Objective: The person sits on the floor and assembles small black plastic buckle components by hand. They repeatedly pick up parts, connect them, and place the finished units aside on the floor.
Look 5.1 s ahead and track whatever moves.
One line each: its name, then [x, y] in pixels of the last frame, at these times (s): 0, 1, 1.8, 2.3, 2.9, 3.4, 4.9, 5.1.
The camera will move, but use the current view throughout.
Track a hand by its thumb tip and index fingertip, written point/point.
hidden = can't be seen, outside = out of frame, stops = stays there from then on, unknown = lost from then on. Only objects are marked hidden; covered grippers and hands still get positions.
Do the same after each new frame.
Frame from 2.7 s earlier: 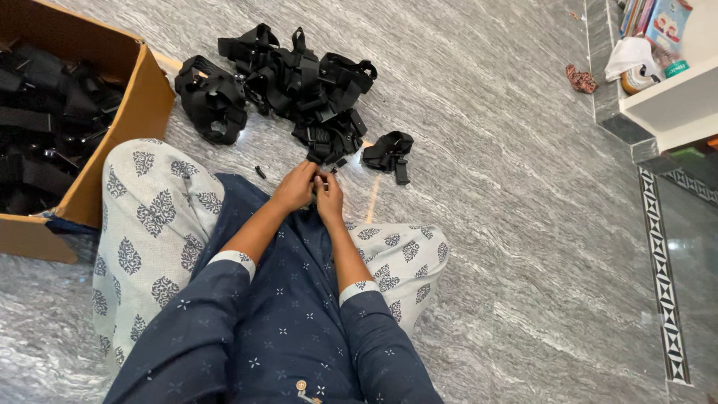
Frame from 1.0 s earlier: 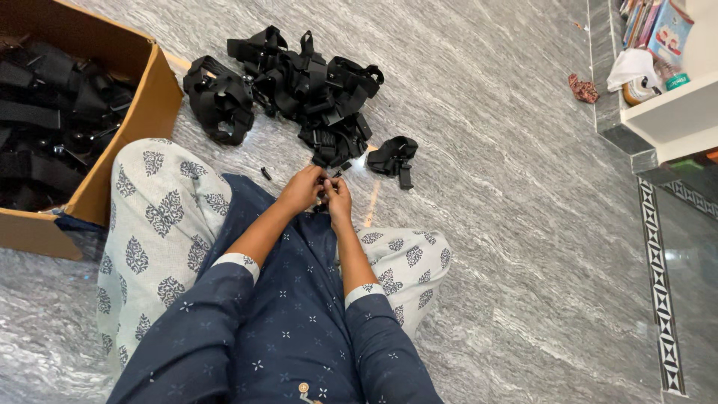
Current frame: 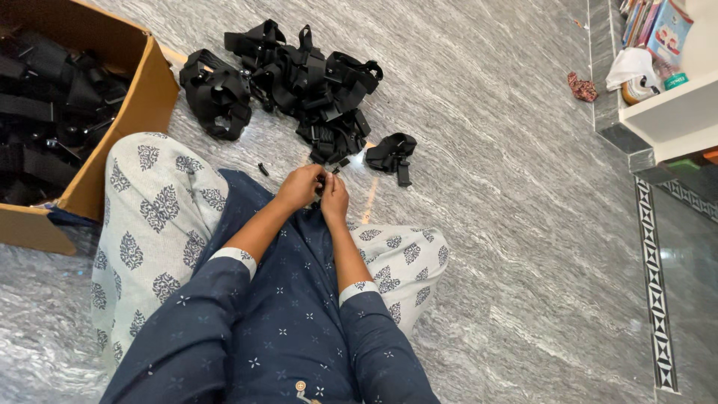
small black plastic buckle piece: [322, 180] [313, 169] [313, 171] [290, 153] hidden hidden hidden hidden
black plastic buckle connector: [318, 189] [318, 189] [318, 189] [318, 189] [303, 171] [318, 174] [321, 177] [323, 178]
small black plastic fastener: [318, 205] [318, 205] [318, 205] [318, 205] [318, 205] [318, 205] [304, 171] [305, 173]
left hand: [318, 184]/[323, 175] [314, 174]/[310, 165] [310, 173]/[312, 164] [290, 162]/[289, 148] [302, 178]/[304, 169] [314, 179]/[316, 170] [313, 169]/[306, 168] [316, 173]/[312, 171]
right hand: [330, 175]/[327, 175] [317, 188]/[319, 185] [321, 181]/[322, 180] [346, 184]/[344, 180] [325, 182]/[329, 175] [320, 180]/[323, 173] [329, 183]/[327, 173] [331, 181]/[327, 172]

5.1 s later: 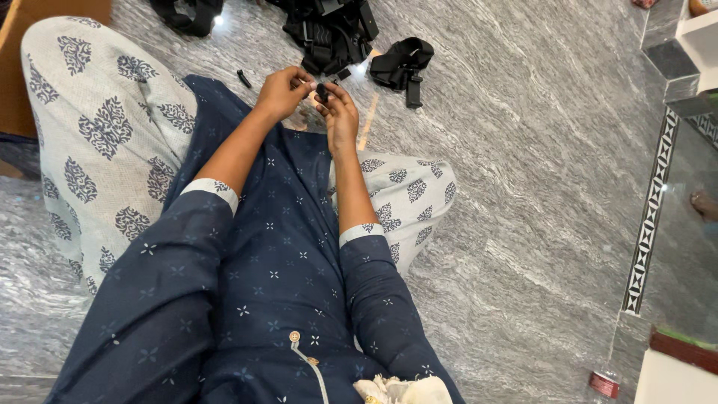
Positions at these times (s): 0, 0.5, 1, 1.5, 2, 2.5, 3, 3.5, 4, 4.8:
left hand: [315, 85]/[309, 82] [316, 98]/[316, 84] [316, 99]/[312, 84] [316, 90]/[314, 81] [320, 97]/[310, 82] [313, 84]/[312, 79] [315, 94]/[312, 85] [310, 103]/[318, 88] [318, 85]/[319, 77] [314, 81]/[322, 70]
right hand: [332, 97]/[328, 84] [331, 95]/[334, 85] [328, 95]/[345, 82] [327, 94]/[336, 86] [326, 93]/[335, 86] [320, 95]/[326, 85] [318, 98]/[321, 96] [320, 109]/[314, 104] [323, 92]/[326, 85] [333, 89]/[334, 78]

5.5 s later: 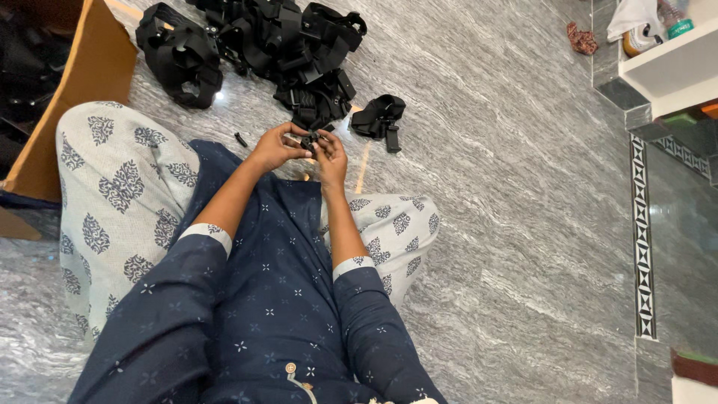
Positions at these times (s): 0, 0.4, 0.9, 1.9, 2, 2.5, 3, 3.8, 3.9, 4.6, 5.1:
left hand: [308, 155]/[307, 137] [306, 154]/[305, 138] [303, 143]/[303, 131] [300, 144]/[298, 131] [301, 146]/[298, 133] [300, 146]/[293, 132] [302, 149]/[294, 132] [302, 146]/[299, 133] [303, 147]/[300, 134] [302, 151]/[305, 138] [301, 151]/[305, 140]

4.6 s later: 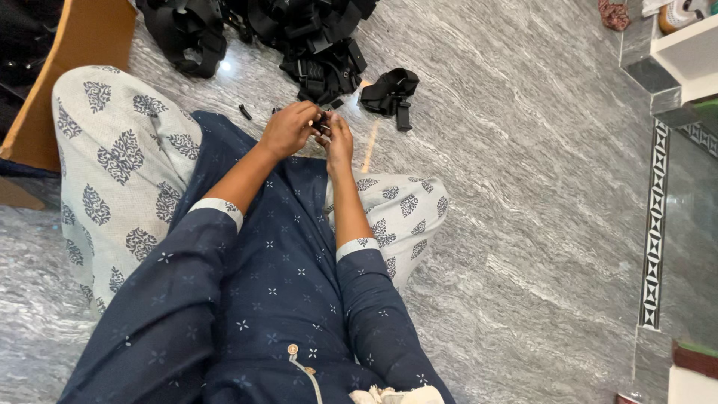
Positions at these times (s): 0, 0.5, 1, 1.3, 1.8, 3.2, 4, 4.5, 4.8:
black plastic buckle connector: [321, 121] [320, 121] [320, 123] [323, 126] [320, 127] [318, 125] [306, 128] [311, 124] [317, 126]
right hand: [336, 117]/[326, 116] [331, 118]/[322, 117] [327, 118]/[321, 117] [335, 118]/[322, 117] [327, 121]/[323, 120] [328, 121]/[325, 120] [335, 127]/[324, 133] [332, 134]/[328, 137] [331, 133]/[330, 131]

